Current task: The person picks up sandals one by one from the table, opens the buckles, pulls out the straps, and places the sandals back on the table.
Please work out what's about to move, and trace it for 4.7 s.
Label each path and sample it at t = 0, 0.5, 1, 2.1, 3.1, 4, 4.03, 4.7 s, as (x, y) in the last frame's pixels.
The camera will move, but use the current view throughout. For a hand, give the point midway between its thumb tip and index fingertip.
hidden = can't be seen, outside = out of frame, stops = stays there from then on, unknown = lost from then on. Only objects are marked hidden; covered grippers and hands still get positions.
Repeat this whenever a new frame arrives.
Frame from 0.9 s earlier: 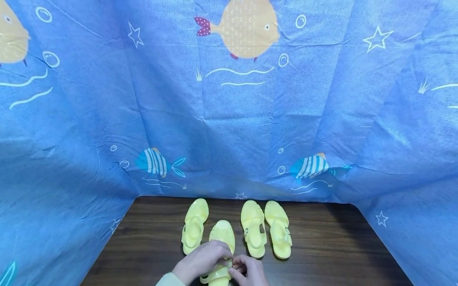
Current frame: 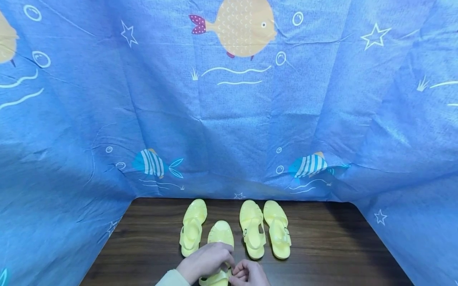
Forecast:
right hand: (231, 281) (231, 284) (231, 282) (231, 280) (230, 275) (229, 275) (229, 275) (228, 269)

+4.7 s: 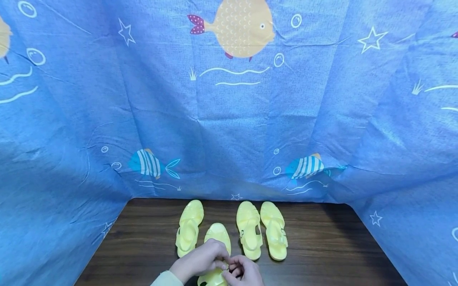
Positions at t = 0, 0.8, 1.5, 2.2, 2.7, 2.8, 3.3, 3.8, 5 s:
left hand: (230, 271) (227, 266) (230, 268) (222, 265) stops

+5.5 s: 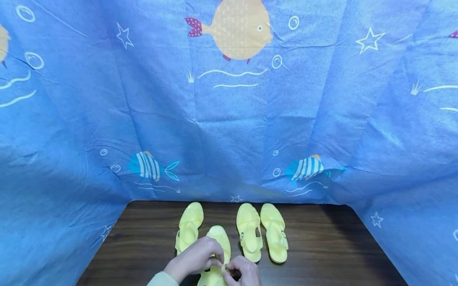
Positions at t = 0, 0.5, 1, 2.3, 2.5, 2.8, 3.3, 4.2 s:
left hand: (222, 269) (225, 272) (224, 271) (224, 267) (215, 259) (219, 266) (225, 270) (217, 262)

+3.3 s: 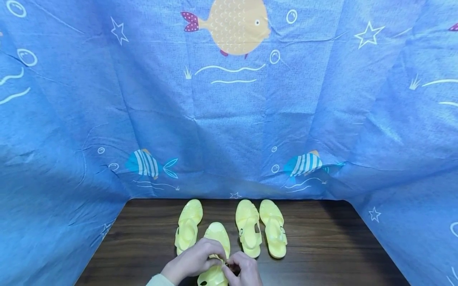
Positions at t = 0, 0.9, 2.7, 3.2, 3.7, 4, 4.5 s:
yellow jelly sandal: (215, 256) (215, 257) (216, 257) (215, 250) (217, 242) (216, 236) (215, 230)
left hand: (224, 266) (217, 258) unknown
right hand: (225, 270) (224, 269) (223, 270) (218, 271) (221, 262) (221, 255) (218, 249)

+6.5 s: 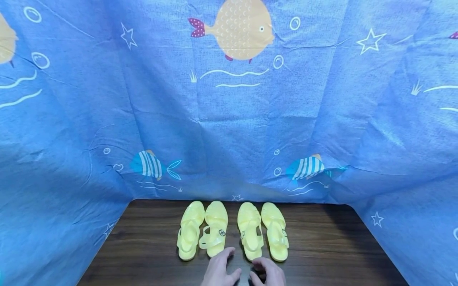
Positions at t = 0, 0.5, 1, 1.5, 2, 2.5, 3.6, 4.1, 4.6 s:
yellow jelly sandal: (250, 231) (250, 231) (250, 231) (250, 231) (250, 230) (249, 231) (246, 249) (244, 254) (245, 254)
left hand: (238, 262) (242, 256) (246, 253) (246, 252) (245, 250) (244, 249) (242, 271) unknown
right hand: (251, 271) (259, 263) (259, 257) (256, 254) (256, 252) (257, 251) (255, 270) (256, 272) (252, 254)

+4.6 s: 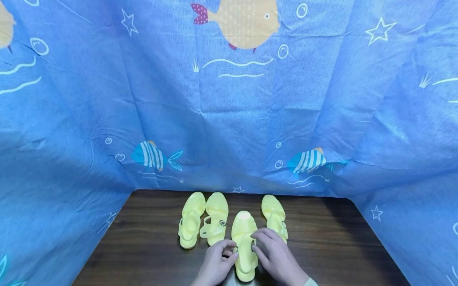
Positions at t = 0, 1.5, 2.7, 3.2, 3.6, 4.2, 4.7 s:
right hand: (252, 245) (238, 246) (236, 256) (236, 257) (233, 256) stops

